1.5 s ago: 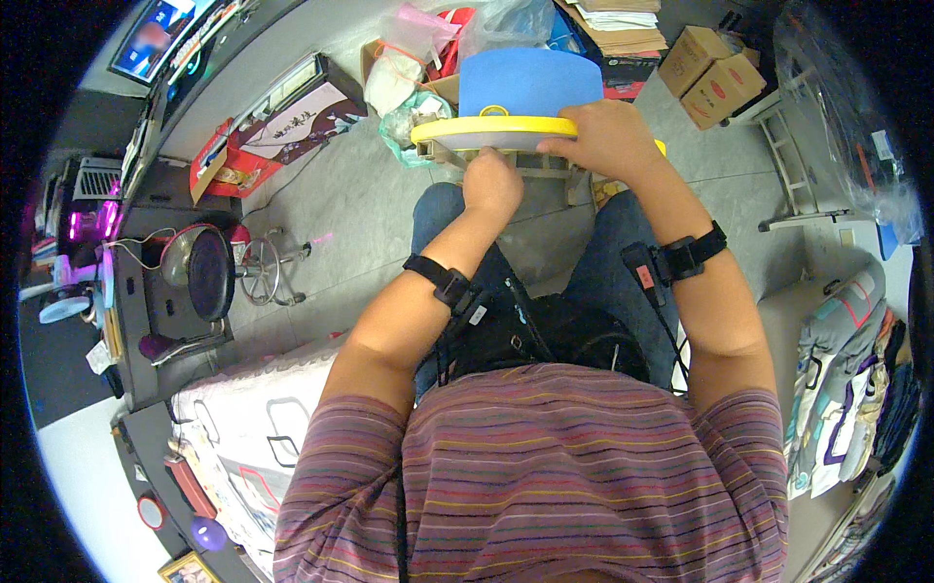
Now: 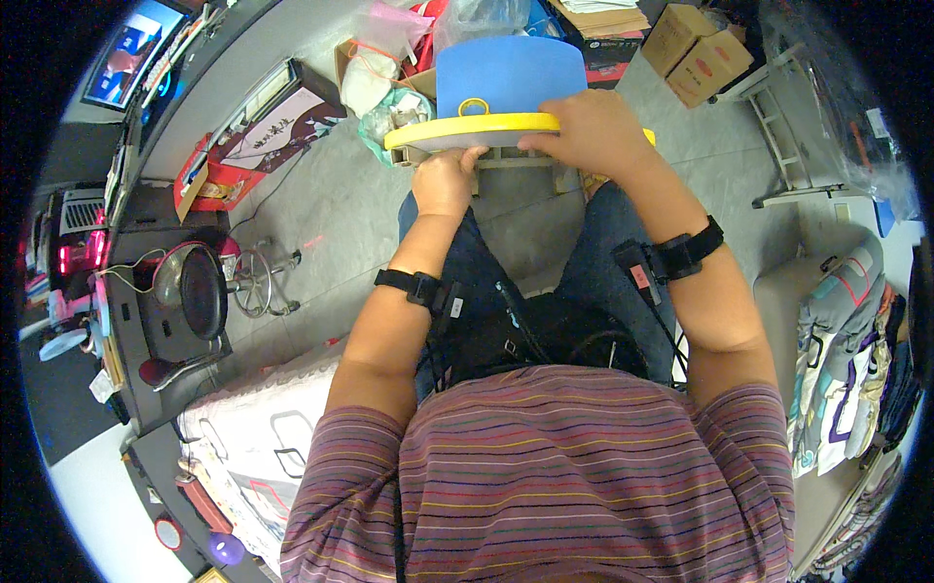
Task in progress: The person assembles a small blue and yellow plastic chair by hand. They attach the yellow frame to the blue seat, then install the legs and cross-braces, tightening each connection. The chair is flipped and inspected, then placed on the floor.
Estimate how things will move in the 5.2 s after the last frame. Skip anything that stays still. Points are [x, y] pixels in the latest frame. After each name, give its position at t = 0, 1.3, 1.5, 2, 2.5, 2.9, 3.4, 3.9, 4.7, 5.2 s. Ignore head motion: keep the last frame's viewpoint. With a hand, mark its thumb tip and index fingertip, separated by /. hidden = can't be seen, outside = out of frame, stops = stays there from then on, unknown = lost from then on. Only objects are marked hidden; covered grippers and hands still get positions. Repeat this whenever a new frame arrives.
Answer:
small blue and yellow chair: [505, 120] [499, 123] [500, 122] [500, 122] [508, 138] [508, 173] [525, 177] [528, 166] [513, 177] [510, 177]
left hand: [484, 150]/[464, 167] [455, 154]/[401, 141] [452, 152]/[405, 141] [452, 154]/[405, 140] [435, 188]/[412, 158] [402, 183]/[419, 184] [476, 255]/[469, 211] [435, 141]/[482, 166] [394, 194]/[414, 216] [382, 195]/[413, 208]
right hand: [526, 143]/[550, 123] [526, 145]/[555, 125] [526, 146]/[555, 126] [526, 146]/[555, 126] [538, 181]/[560, 163] [554, 251]/[563, 221] [557, 286]/[572, 230] [555, 287]/[574, 224] [555, 273]/[580, 227] [552, 262]/[587, 232]

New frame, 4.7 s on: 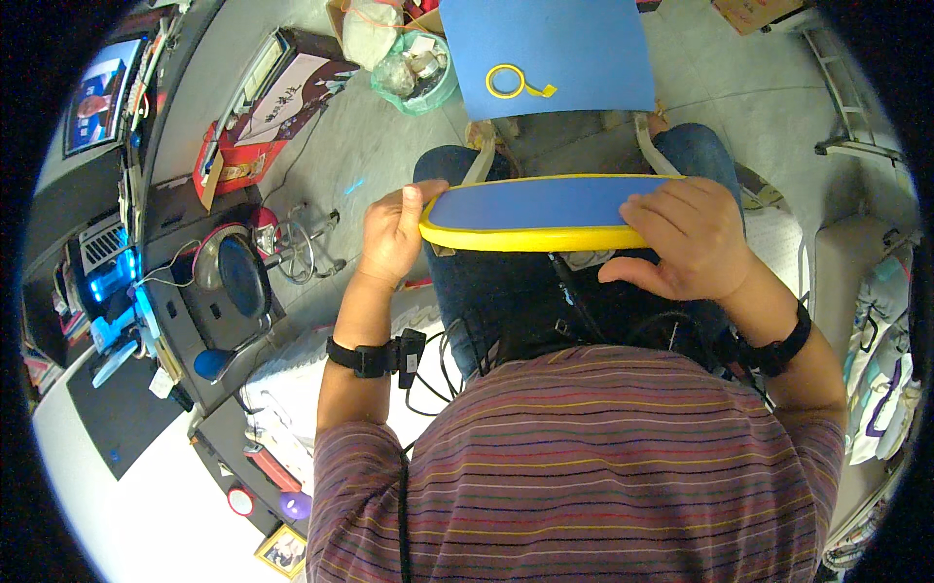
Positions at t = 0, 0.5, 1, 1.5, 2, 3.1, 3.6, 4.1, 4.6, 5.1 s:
small blue and yellow chair: [552, 146] [548, 148] [569, 124] [596, 79] [572, 62] [588, 72] [586, 72] [583, 67] [548, 73] [547, 63]
left hand: [410, 180]/[441, 190] [394, 185]/[439, 181] [436, 198]/[437, 170] [575, 116]/[573, 90] [586, 105]/[561, 56] [646, 68]/[581, 43] [638, 63]/[571, 36] [650, 87]/[593, 56] [522, 82]/[483, 41] [448, 52]/[467, 62]
right hand: [607, 272]/[639, 218] [604, 258]/[647, 225] [592, 224]/[637, 186] [586, 134]/[614, 110] [622, 105]/[618, 39] [760, 485]/[762, 494] [623, 469]/[601, 465] [641, 422]/[650, 435] [660, 471]/[651, 486] [869, 440]/[872, 441]

